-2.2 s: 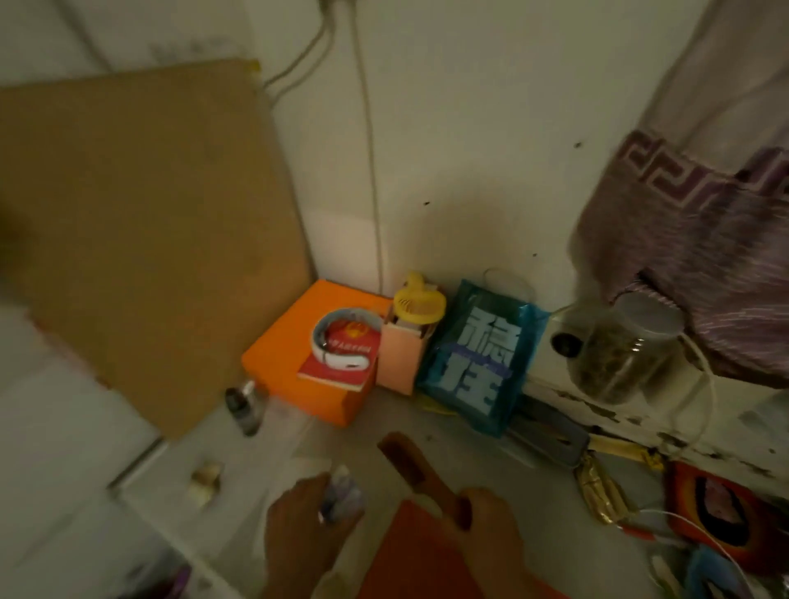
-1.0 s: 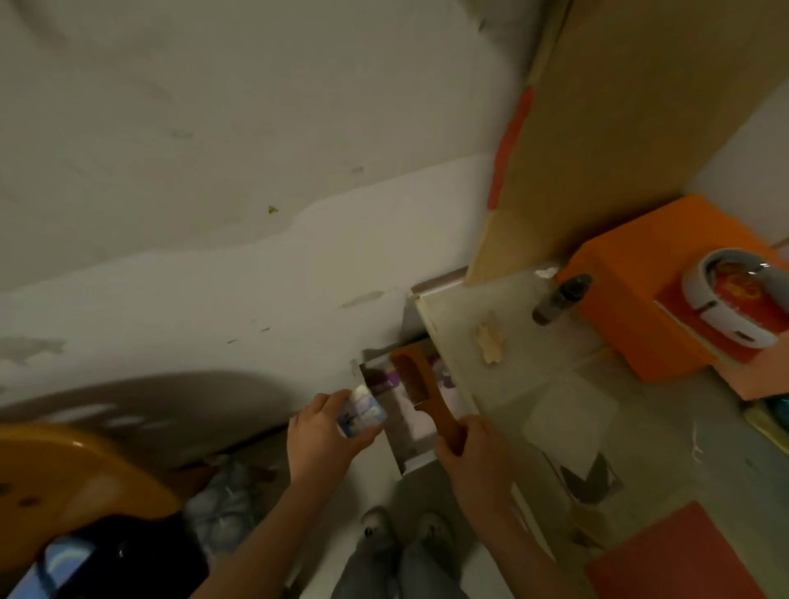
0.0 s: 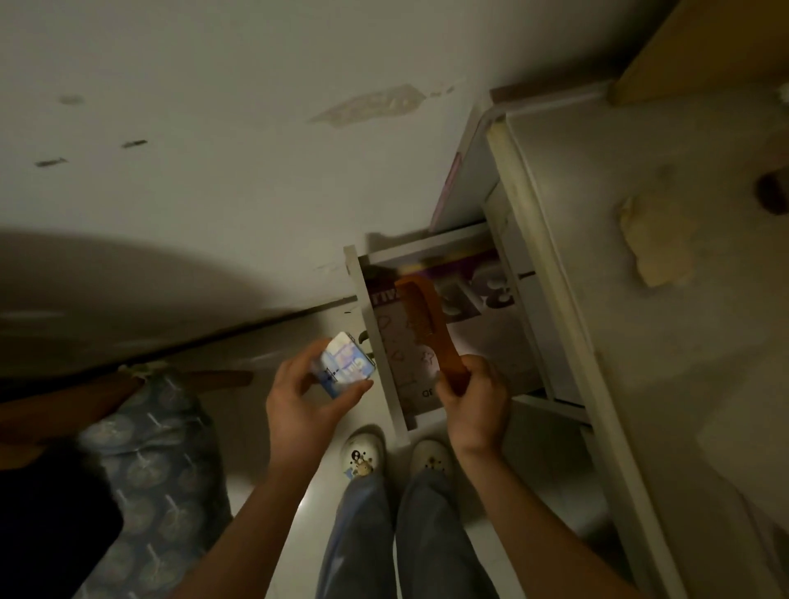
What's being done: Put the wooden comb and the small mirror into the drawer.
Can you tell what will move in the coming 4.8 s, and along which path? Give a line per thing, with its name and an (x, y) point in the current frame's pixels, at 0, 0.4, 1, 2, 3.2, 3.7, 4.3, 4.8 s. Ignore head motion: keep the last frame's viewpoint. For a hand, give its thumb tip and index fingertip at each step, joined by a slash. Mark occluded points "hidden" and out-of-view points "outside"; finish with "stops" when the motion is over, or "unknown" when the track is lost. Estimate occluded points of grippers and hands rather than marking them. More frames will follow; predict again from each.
wooden comb: (434, 331) (415, 318) (402, 316) stops
small blue patterned square mirror: (344, 364) (350, 365) (352, 361) (423, 340) (416, 357) stops
white desk drawer: (454, 333) (454, 333) (454, 333) (454, 333) (454, 333) (454, 333) (454, 333) (427, 329)
left hand: (365, 390)/(335, 345) (368, 388)/(341, 349) (373, 386)/(343, 342) (399, 375)/(361, 317) (393, 371)/(358, 317) (394, 369)/(364, 315) (351, 364)/(356, 330) (352, 345)/(367, 308)
right hand: (434, 374)/(451, 365) (419, 350)/(436, 341) (407, 335)/(414, 321) (437, 331)/(437, 323) (425, 348)/(432, 330) (394, 406)/(435, 372) (387, 399)/(423, 387) (389, 392)/(430, 384)

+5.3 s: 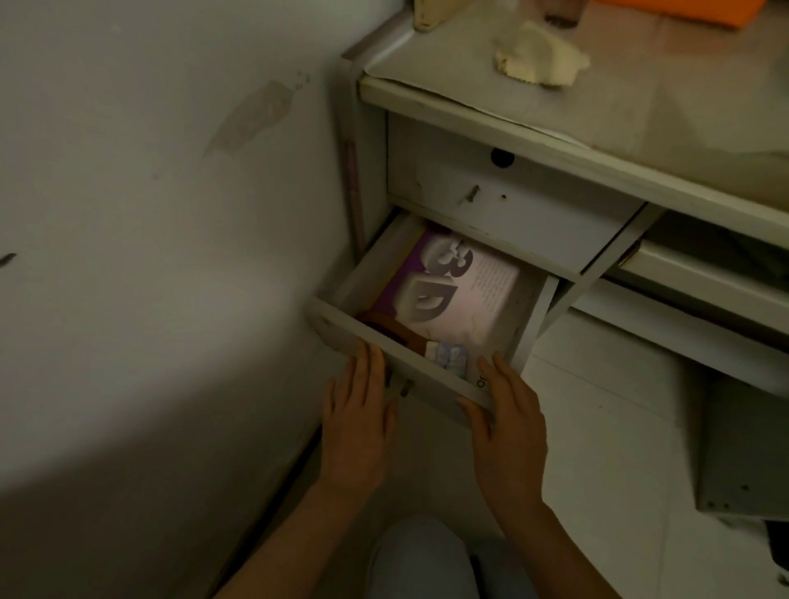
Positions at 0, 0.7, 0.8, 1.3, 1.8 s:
white desk drawer: (434, 315) (455, 283) (456, 281) (462, 279) (471, 271)
left hand: (390, 395)/(370, 345) (430, 320)/(413, 272) (428, 320)/(414, 271) (423, 325)/(416, 304) (439, 283)/(448, 232)
right hand: (465, 401)/(485, 362) (488, 354)/(500, 314) (469, 367)/(469, 336) (441, 394)/(465, 328) (456, 336)/(480, 282)

